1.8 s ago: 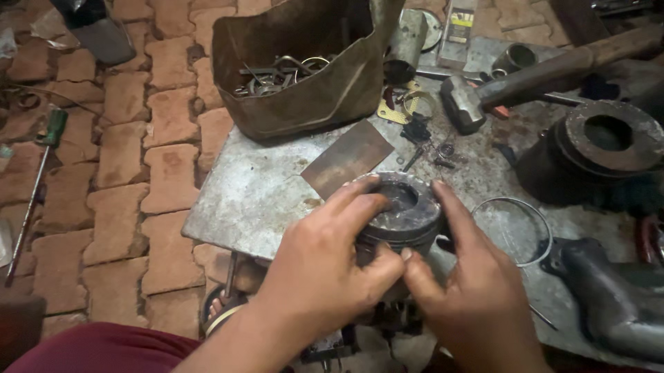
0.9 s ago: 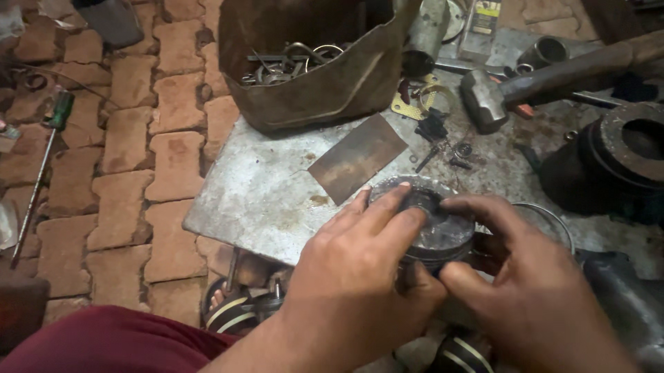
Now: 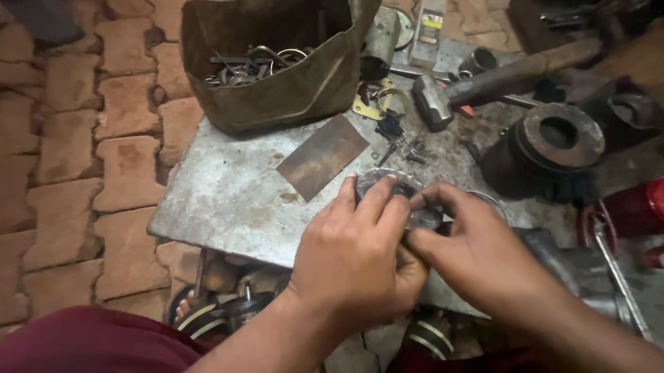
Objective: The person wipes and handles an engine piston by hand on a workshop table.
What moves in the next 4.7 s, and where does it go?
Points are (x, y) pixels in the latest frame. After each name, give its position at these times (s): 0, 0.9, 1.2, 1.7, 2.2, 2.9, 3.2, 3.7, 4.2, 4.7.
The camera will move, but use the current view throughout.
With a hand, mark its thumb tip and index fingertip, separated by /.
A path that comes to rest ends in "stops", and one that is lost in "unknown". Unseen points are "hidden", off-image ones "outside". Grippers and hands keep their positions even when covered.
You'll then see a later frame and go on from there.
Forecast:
dark metal engine piston: (403, 205) (398, 209) (398, 207) (400, 207) (404, 207) (403, 220) (401, 218) (403, 219) (403, 220) (395, 223)
left hand: (402, 250)/(402, 200) (404, 257)/(393, 201) (398, 249)/(391, 198) (396, 239)/(389, 196) (401, 256)/(389, 198) (373, 259)/(385, 212) (380, 263)/(389, 213) (393, 267)/(388, 214) (395, 269)/(385, 225) (385, 260)/(377, 196)
right hand: (412, 237)/(412, 207) (398, 237)/(405, 198) (402, 231)/(407, 205) (400, 229)/(410, 206) (406, 245)/(417, 215) (418, 270)/(407, 218) (408, 263)/(405, 217) (411, 256)/(417, 213) (409, 255)/(410, 224) (420, 266)/(413, 219)

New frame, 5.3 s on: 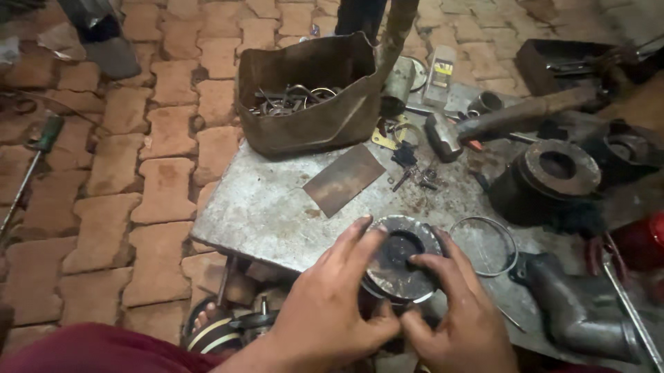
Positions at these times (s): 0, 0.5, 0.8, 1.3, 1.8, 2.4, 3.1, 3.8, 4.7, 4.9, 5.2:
dark metal engine piston: (400, 263) (399, 260) (399, 263) (403, 262) (402, 262) (401, 261) (386, 264) (392, 258) (380, 258) stops
left hand: (389, 309)/(376, 229) (389, 305)/(350, 214) (386, 305)/(350, 226) (392, 305)/(350, 224) (386, 305)/(353, 254) (383, 296)/(356, 261) (373, 295)/(337, 248) (371, 292)/(336, 239) (341, 267)/(350, 270) stops
right hand: (415, 313)/(418, 257) (410, 305)/(436, 251) (414, 310)/(440, 254) (414, 306)/(461, 255) (406, 308)/(458, 247) (384, 302)/(439, 226) (377, 303)/(381, 209) (403, 320)/(409, 207) (357, 297)/(373, 206) stops

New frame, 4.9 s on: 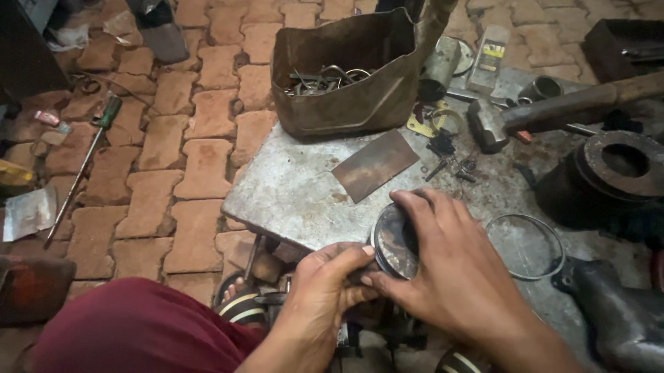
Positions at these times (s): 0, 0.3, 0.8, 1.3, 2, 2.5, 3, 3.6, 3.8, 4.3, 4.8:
dark metal engine piston: (403, 242) (404, 247) (419, 243) (426, 234) (439, 211) (444, 207) (454, 211) (455, 207) (458, 202) (454, 207) (451, 209)
left hand: (363, 251)/(373, 255) (366, 250)/(371, 253) (383, 288)/(373, 199) (404, 276)/(386, 193) (414, 232)/(425, 181) (425, 237)/(424, 191) (432, 245)/(441, 188) (448, 252)/(444, 188) (444, 254)/(445, 186) (438, 256)/(441, 193) (434, 261)/(437, 201)
right hand: (377, 281)/(404, 191) (380, 282)/(401, 192) (413, 313)/(452, 202) (430, 283)/(447, 207) (436, 237)/(456, 193) (452, 250)/(466, 200) (455, 260)/(463, 196) (460, 243)/(469, 200) (459, 241)/(470, 202) (461, 239)/(464, 204) (460, 238)/(463, 206)

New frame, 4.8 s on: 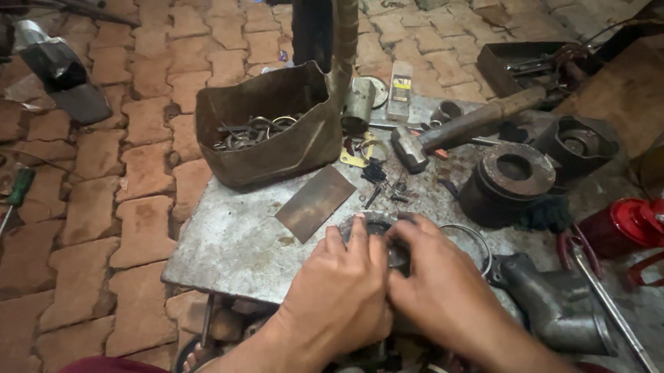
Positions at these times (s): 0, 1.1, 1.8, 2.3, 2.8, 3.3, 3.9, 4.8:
dark metal engine piston: (378, 242) (373, 268) (369, 281) (368, 283) (369, 280) (367, 279) (369, 275) (356, 297)
left hand: (371, 293)/(365, 237) (361, 308)/(334, 235) (326, 280)/(328, 287) (330, 279)/(327, 289) (332, 284)/(324, 275) (350, 323)/(321, 247) (336, 268)/(321, 255) (316, 288)/(307, 285)
right hand: (389, 268)/(388, 237) (389, 312)/(391, 269) (370, 324)/(381, 269) (361, 325)/(387, 251) (377, 332)/(406, 248) (374, 321)/(410, 248) (420, 270)/(402, 266) (394, 309)/(388, 295)

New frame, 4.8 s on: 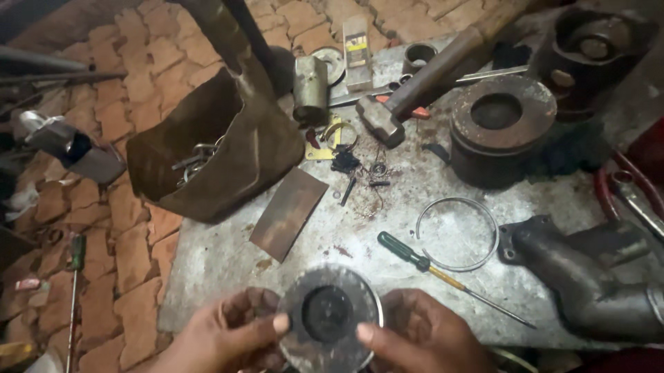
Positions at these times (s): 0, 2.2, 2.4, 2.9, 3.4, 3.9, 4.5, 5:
dark metal engine piston: (329, 319) (337, 321) (340, 322) (323, 310) (318, 303) (308, 299) (301, 299) (301, 298)
left hand: (280, 320)/(276, 316) (285, 352)/(289, 327) (290, 339)/(289, 310) outside/(269, 286) (307, 356)/(271, 280) (298, 351)/(258, 272) (295, 339)/(264, 278) (295, 347)/(266, 282)
right hand: (368, 329)/(371, 306) (387, 330)/(388, 298) (383, 328)/(384, 290) (356, 367)/(353, 261) (333, 361)/(346, 256) (326, 345)/(347, 248) (315, 333)/(329, 265) (325, 340)/(324, 270)

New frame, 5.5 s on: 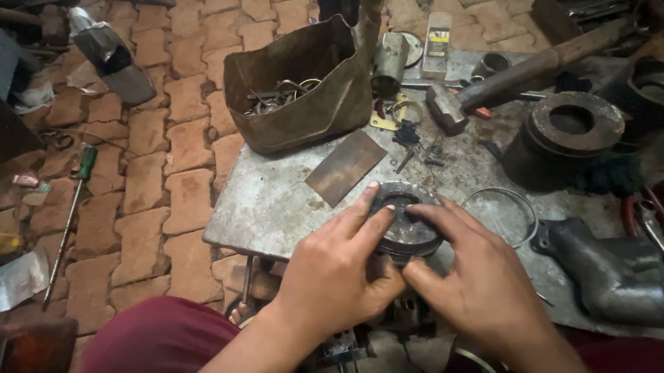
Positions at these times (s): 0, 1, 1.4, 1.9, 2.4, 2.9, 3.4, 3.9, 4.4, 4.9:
dark metal engine piston: (403, 224) (402, 222) (405, 220) (401, 223) (390, 210) (388, 226) (388, 226) (389, 225) (392, 225) (395, 220)
left hand: (394, 270)/(386, 208) (393, 272)/(388, 212) (394, 270)/(389, 205) (391, 271)/(390, 205) (386, 255)/(383, 204) (370, 241)/(372, 202) (365, 236)/(339, 172) (369, 240)/(344, 175) (377, 238)/(343, 180) (378, 239)/(357, 190)
right hand: (413, 266)/(415, 212) (404, 248)/(411, 218) (405, 248)/(418, 210) (402, 255)/(421, 208) (387, 221)/(395, 199) (404, 265)/(404, 214) (385, 253)/(408, 213) (390, 252)/(412, 211) (393, 253)/(419, 204) (391, 252)/(419, 213)

